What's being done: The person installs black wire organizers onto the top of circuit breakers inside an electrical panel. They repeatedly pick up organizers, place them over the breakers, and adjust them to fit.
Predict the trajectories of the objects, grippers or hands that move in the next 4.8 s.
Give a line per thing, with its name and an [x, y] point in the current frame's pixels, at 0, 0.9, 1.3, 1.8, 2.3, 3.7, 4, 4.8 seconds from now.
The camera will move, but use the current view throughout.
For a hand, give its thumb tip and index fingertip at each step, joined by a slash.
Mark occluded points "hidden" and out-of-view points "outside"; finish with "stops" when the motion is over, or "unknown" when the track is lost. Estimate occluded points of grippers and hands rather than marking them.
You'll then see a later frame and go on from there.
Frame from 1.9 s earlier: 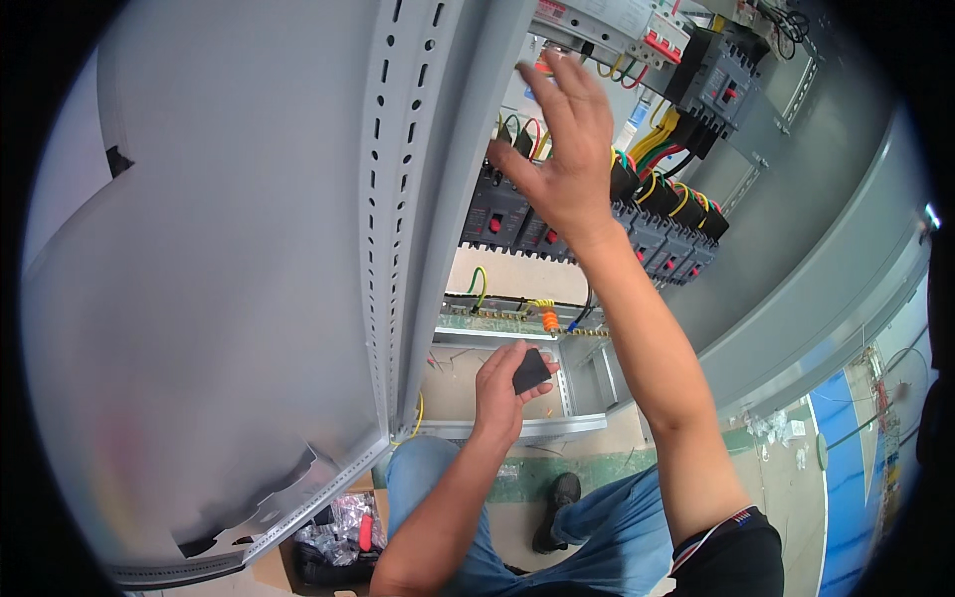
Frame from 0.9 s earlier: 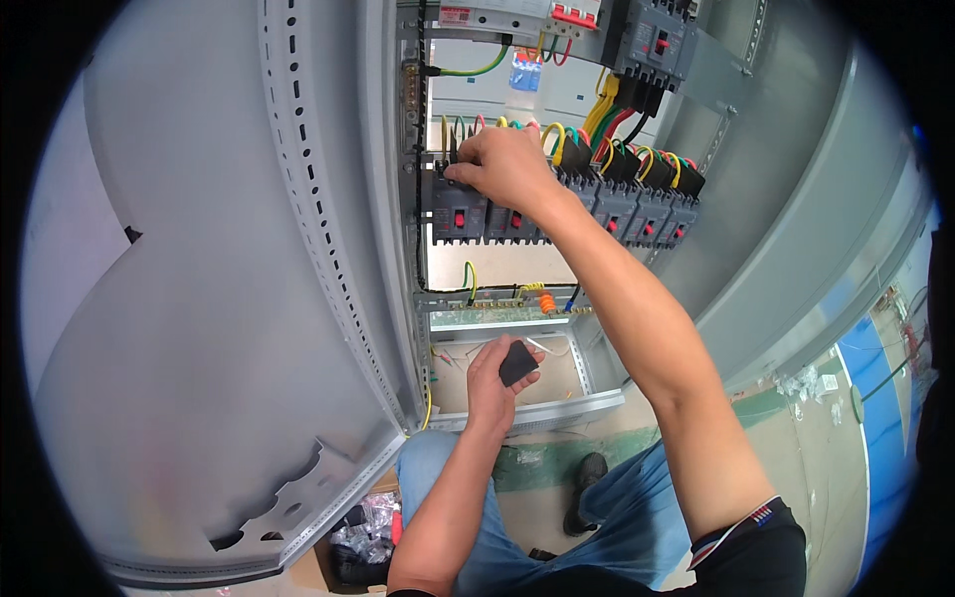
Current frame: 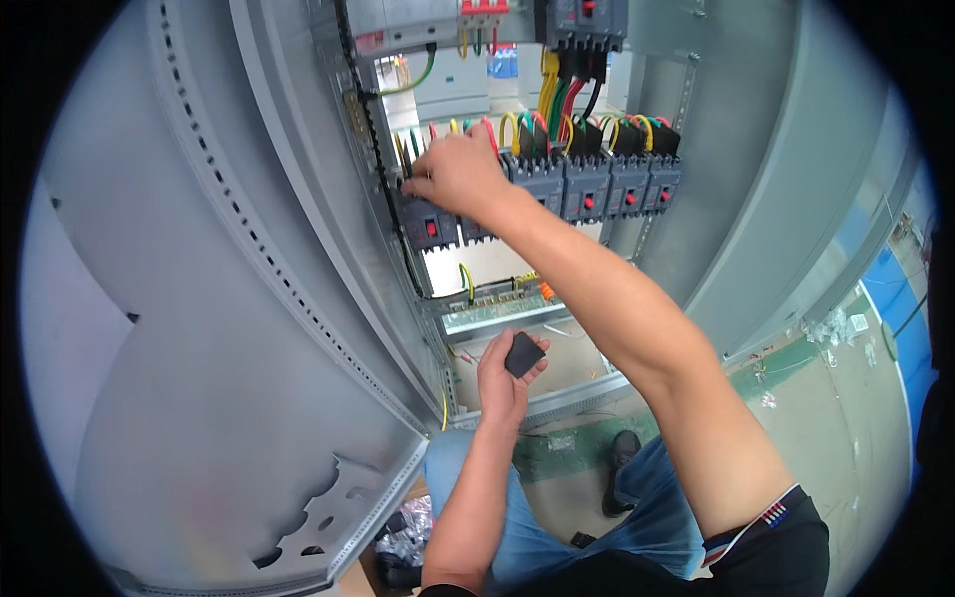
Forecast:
black plastic divider plate: [522, 355] [545, 331] [542, 366] [621, 259] [469, 291] [433, 249] hidden hidden
left hand: [503, 331]/[521, 333] [534, 341]/[535, 337] [514, 349]/[517, 358] [565, 322]/[565, 324] [541, 343]/[537, 334] [528, 347]/[526, 335] [517, 345]/[517, 335] [401, 540]/[381, 541]
right hand: [409, 191]/[428, 183] [554, 326]/[559, 334] [553, 394]/[526, 328] [615, 261]/[609, 252] [464, 295]/[467, 282] [423, 252]/[430, 261] [430, 308]/[439, 294] [643, 371]/[635, 356]

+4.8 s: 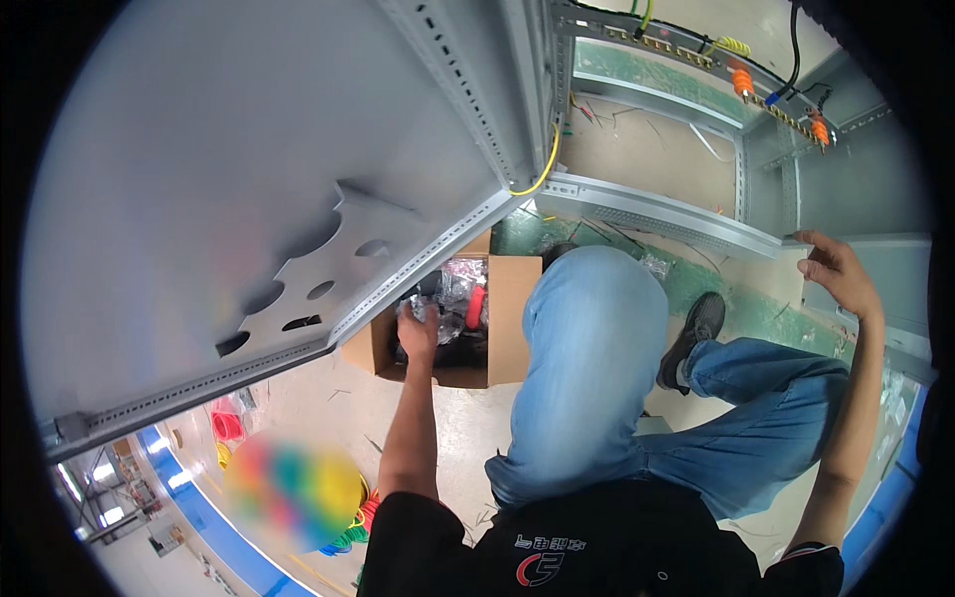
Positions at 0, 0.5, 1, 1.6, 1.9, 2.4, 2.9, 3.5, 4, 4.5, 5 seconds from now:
stack of black plastic divider plates: hidden hidden hidden [427, 336] [509, 294] [780, 236] [721, 117] [683, 99] [662, 84] stops
black plastic divider plate: hidden hidden hidden hidden hidden hidden [917, 219] outside outside outside outside
left hand: [431, 306]/[409, 301] [420, 269]/[403, 257] [404, 274]/[391, 269] [430, 343]/[423, 324] [502, 327]/[495, 258] [761, 225]/[758, 185] [743, 106]/[729, 74] [696, 83]/[688, 51] [672, 62]/[674, 38] [667, 61]/[661, 35] [668, 65]/[661, 41]
right hand: [803, 265]/[799, 240] [804, 273]/[802, 250] [798, 270]/[798, 245] [799, 269]/[797, 234] [697, 359]/[721, 236] [810, 283]/[828, 230] [836, 174]/[822, 157] outside outside outside outside

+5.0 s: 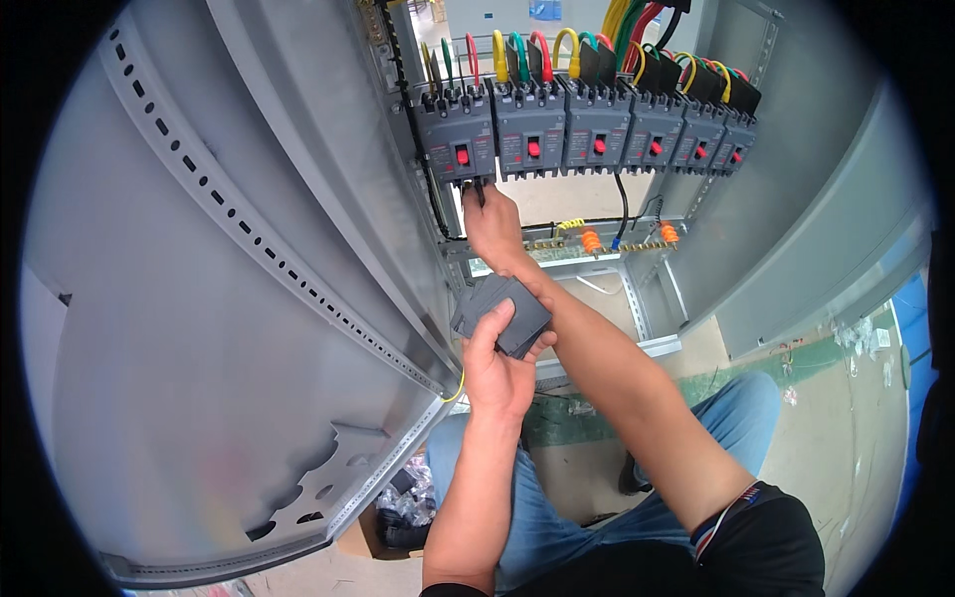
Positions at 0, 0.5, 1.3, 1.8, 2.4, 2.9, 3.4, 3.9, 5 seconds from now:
stack of black plastic divider plates: [503, 315] [497, 311] [557, 310] [560, 313] [574, 321] [567, 327] [526, 301] stops
black plastic divider plate: hidden hidden hidden [623, 299] [631, 274] [609, 285] [573, 234] [524, 197] [518, 180]
left hand: [503, 303]/[503, 276] [495, 290]/[498, 273] [533, 285]/[554, 283] [568, 293]/[562, 291] [575, 304]/[571, 290] [568, 315]/[566, 294] [525, 292]/[519, 282] [515, 289]/[511, 277] [516, 292]/[512, 279]
right hand: [471, 190]/[472, 200] [487, 251]/[489, 242] [581, 328]/[585, 276] [600, 319]/[610, 304] [613, 301]/[604, 292] [605, 300]/[612, 296] [548, 234]/[541, 236] [511, 192]/[514, 196] [504, 180]/[505, 188]

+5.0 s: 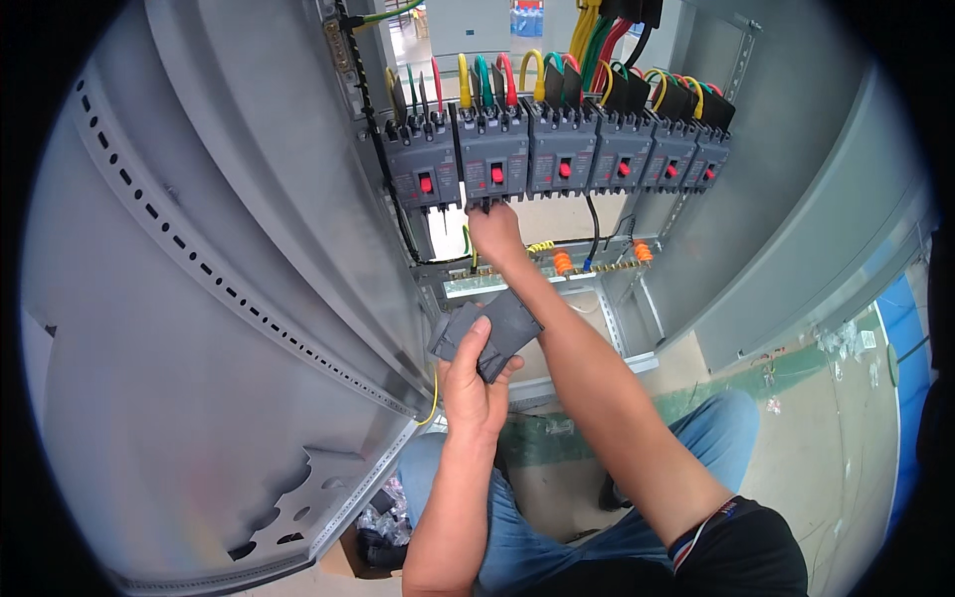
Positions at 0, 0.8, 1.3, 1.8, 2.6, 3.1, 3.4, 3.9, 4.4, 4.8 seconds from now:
stack of black plastic divider plates: [486, 333] [481, 330] [508, 331] [481, 337] [477, 336] [485, 340] [485, 336] [511, 342] [513, 338] [557, 360]
black plastic divider plate: hidden [518, 311] [557, 312] [538, 249] [508, 211] [509, 200] [503, 213] stops
black plastic divider plate: hidden hidden hidden hidden hidden hidden hidden [530, 314] [545, 302] [593, 354]
left hand: [480, 321]/[477, 307] [484, 316]/[477, 308] [524, 316]/[517, 307] [496, 318]/[495, 311] [489, 315]/[489, 309] [496, 317]/[497, 312] [476, 307]/[496, 310] [485, 304]/[516, 310] [529, 312]/[532, 306] [584, 368]/[580, 361]
right hand: [473, 206]/[474, 214] [524, 329]/[515, 314] [543, 300]/[526, 293] [518, 254]/[511, 251] [496, 205]/[497, 212] [499, 201]/[500, 213] [510, 294]/[498, 282] [543, 321]/[556, 323] [567, 303]/[575, 321] [587, 384]/[560, 341]

